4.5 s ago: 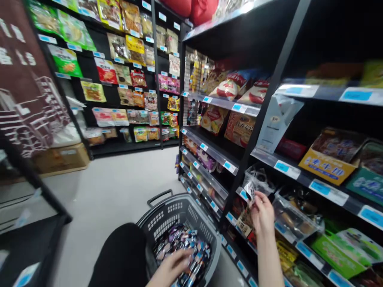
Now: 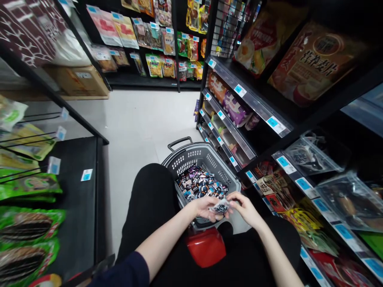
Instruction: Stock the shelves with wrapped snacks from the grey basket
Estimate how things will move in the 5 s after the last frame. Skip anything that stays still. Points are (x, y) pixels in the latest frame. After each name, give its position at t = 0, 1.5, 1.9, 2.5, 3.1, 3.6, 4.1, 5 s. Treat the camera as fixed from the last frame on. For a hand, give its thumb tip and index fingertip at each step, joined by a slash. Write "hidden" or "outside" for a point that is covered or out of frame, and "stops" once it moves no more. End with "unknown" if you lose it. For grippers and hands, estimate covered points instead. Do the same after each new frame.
clear-wrapped dark round snack: hidden (344, 131) (243, 182) (218, 197) (214, 196) (221, 195) (223, 197) hidden
clear-wrapped dark round snack: hidden hidden hidden hidden hidden (356, 147) (239, 199) (219, 193)
left hand: (222, 206)/(231, 212) (214, 208)/(212, 204) (223, 187)/(231, 194) (222, 197)/(223, 190) (216, 199)/(218, 193) (223, 199)/(225, 190) (225, 194)/(228, 191) (218, 198)/(220, 189)
right hand: (231, 201)/(229, 201) (359, 135)/(351, 132) (253, 184)/(253, 188) (295, 174)/(293, 172) (321, 158)/(317, 154) (362, 148)/(358, 145) (245, 198)/(246, 203) (295, 173)/(291, 170)

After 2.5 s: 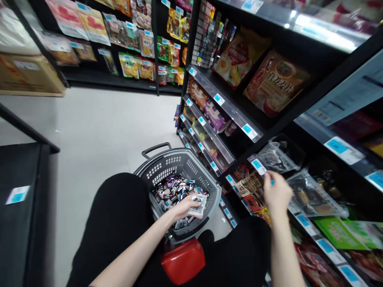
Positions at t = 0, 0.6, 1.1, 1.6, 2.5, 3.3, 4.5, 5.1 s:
clear-wrapped dark round snack: hidden hidden (304, 151) (217, 203) (202, 200) (171, 208) stops
clear-wrapped dark round snack: hidden hidden hidden hidden hidden (285, 139) (206, 206) (200, 204)
left hand: (202, 204)/(204, 197) (197, 207)/(198, 201) (203, 207)/(205, 197) (205, 201)/(208, 197) (198, 206)/(201, 196) (196, 210)/(197, 207) (205, 214)/(204, 213) (204, 205)/(206, 192)
right hand: (266, 176)/(265, 174) (286, 161)/(283, 157) (311, 151)/(309, 149) (224, 203)/(226, 208) (266, 175)/(263, 173) (290, 142)/(290, 144) (211, 212)/(211, 214) (219, 206)/(210, 201)

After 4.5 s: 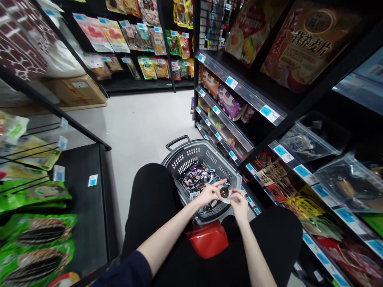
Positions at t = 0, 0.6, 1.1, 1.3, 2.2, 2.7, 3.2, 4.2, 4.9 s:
left hand: (223, 200)/(222, 199) (222, 192)/(223, 179) (212, 194)/(218, 190) (209, 197)/(213, 191) (224, 195)/(226, 193) (224, 191)/(226, 194) (222, 199)/(220, 198) (219, 204)/(219, 201) (265, 159)/(276, 182)
right hand: (229, 199)/(229, 200) (237, 193)/(226, 188) (307, 131)/(308, 129) (299, 133)/(301, 133) (225, 198)/(222, 196) (225, 197)/(226, 196) (230, 197)/(230, 191) (310, 129)/(309, 130) (339, 165)/(333, 166)

